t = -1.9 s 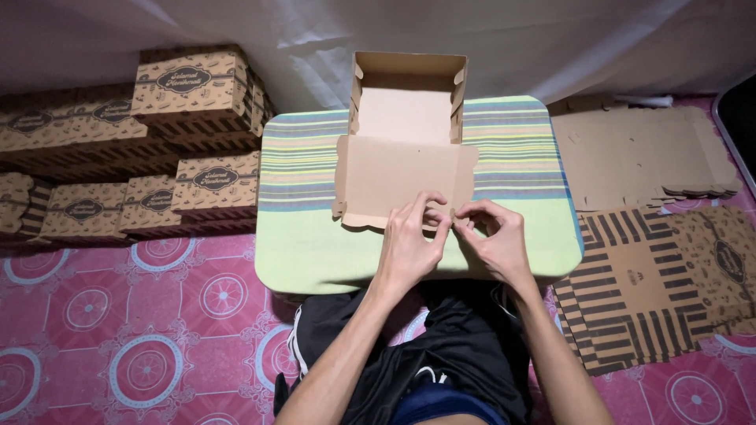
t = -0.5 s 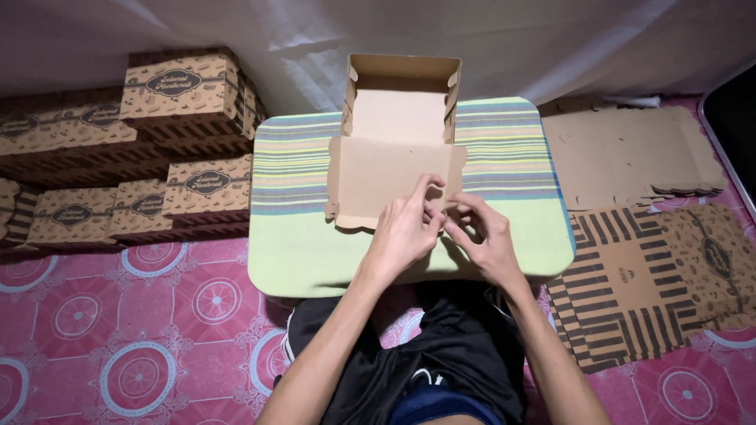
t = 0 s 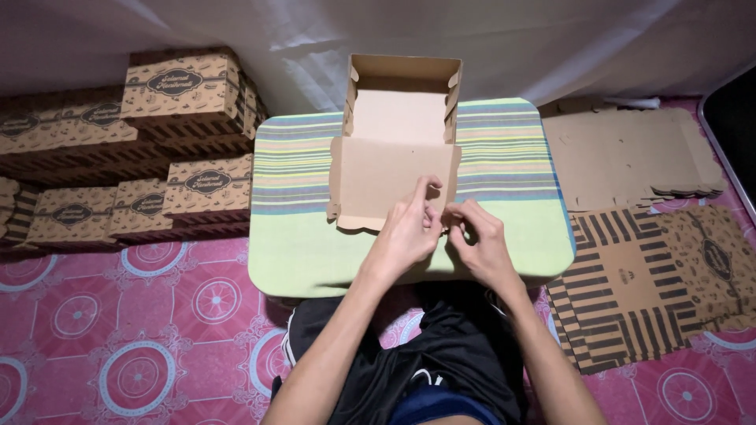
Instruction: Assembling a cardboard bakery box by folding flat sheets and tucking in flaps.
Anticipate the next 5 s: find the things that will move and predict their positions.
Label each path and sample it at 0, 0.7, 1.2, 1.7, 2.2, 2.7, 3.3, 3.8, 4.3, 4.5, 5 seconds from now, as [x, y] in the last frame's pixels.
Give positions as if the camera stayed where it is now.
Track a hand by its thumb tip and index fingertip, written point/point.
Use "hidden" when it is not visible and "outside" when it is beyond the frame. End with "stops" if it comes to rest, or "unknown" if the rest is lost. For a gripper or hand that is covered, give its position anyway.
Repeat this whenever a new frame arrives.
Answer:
left hand: [434, 221]/[440, 189] [348, 220]/[321, 187] [357, 223]/[346, 198] [358, 223]/[339, 188] [360, 223]/[343, 181] [365, 224]/[341, 180] [363, 226]/[347, 186] [368, 226]/[374, 209] [367, 228]/[378, 218] [362, 225]/[367, 215] [358, 227]/[360, 213]
right hand: [451, 223]/[441, 218] [466, 216]/[457, 213] [372, 242]/[362, 225] [365, 230]/[365, 217] [369, 232]/[367, 219] [370, 232]/[366, 219] [383, 226]/[378, 223] [379, 224]/[379, 226] [379, 223]/[380, 225] [441, 208]/[433, 202] [466, 216]/[473, 170]

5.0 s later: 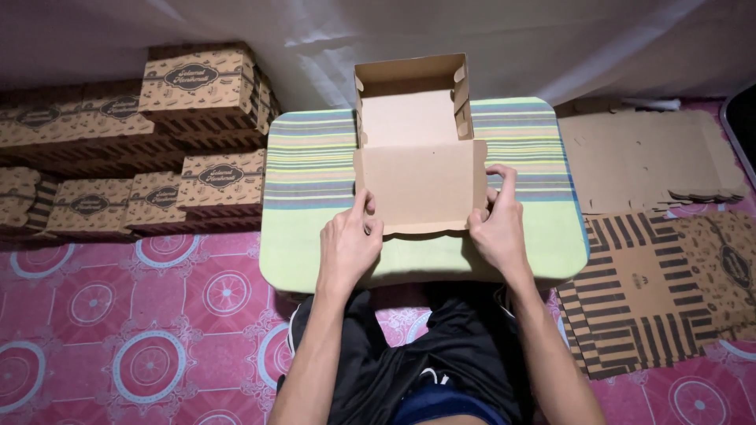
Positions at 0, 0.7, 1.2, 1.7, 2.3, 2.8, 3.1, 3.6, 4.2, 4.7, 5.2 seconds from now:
printed brown cardboard bakery box: [417, 144] [443, 140] [450, 157] [421, 158] [429, 179] [429, 169] [429, 166] [427, 167] [425, 175] stops
left hand: [370, 224]/[371, 210] [419, 231]/[417, 204] [358, 198]/[341, 173] [365, 222]/[369, 183] [370, 217]/[366, 185] [368, 218]/[368, 186] [367, 218]/[367, 186] [367, 217]/[367, 187] [372, 220]/[353, 185] [368, 220]/[373, 186] [367, 223]/[371, 191]
right hand: [478, 216]/[487, 169] [471, 223]/[480, 213] [539, 144]/[531, 83] [490, 108]/[466, 76] [512, 148]/[484, 117] [507, 108]/[487, 82] [510, 104]/[481, 70] [509, 106]/[478, 79] [484, 212]/[476, 172] [487, 210]/[483, 192] [487, 210]/[490, 196]

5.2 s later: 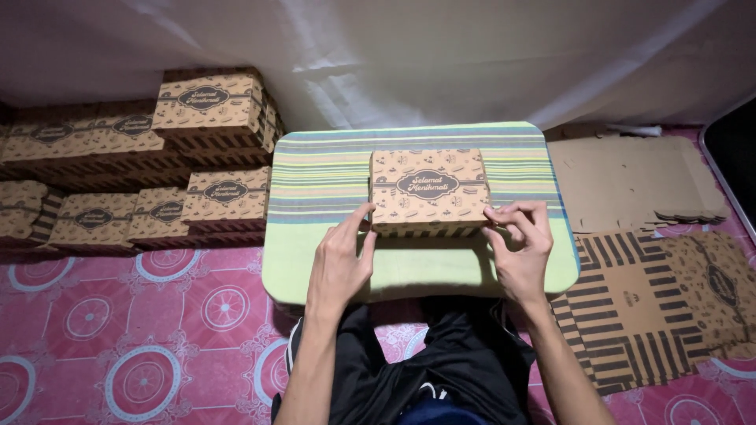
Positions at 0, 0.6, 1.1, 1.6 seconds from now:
printed brown cardboard bakery box: [429, 191] [429, 190] [428, 191] [420, 160]
left hand: [367, 235]/[371, 204] [372, 233]/[376, 205] [373, 241]/[376, 212] [361, 217]/[342, 191]
right hand: [484, 224]/[487, 210] [489, 224]/[493, 210] [490, 215]/[490, 201] [455, 200]/[480, 157]

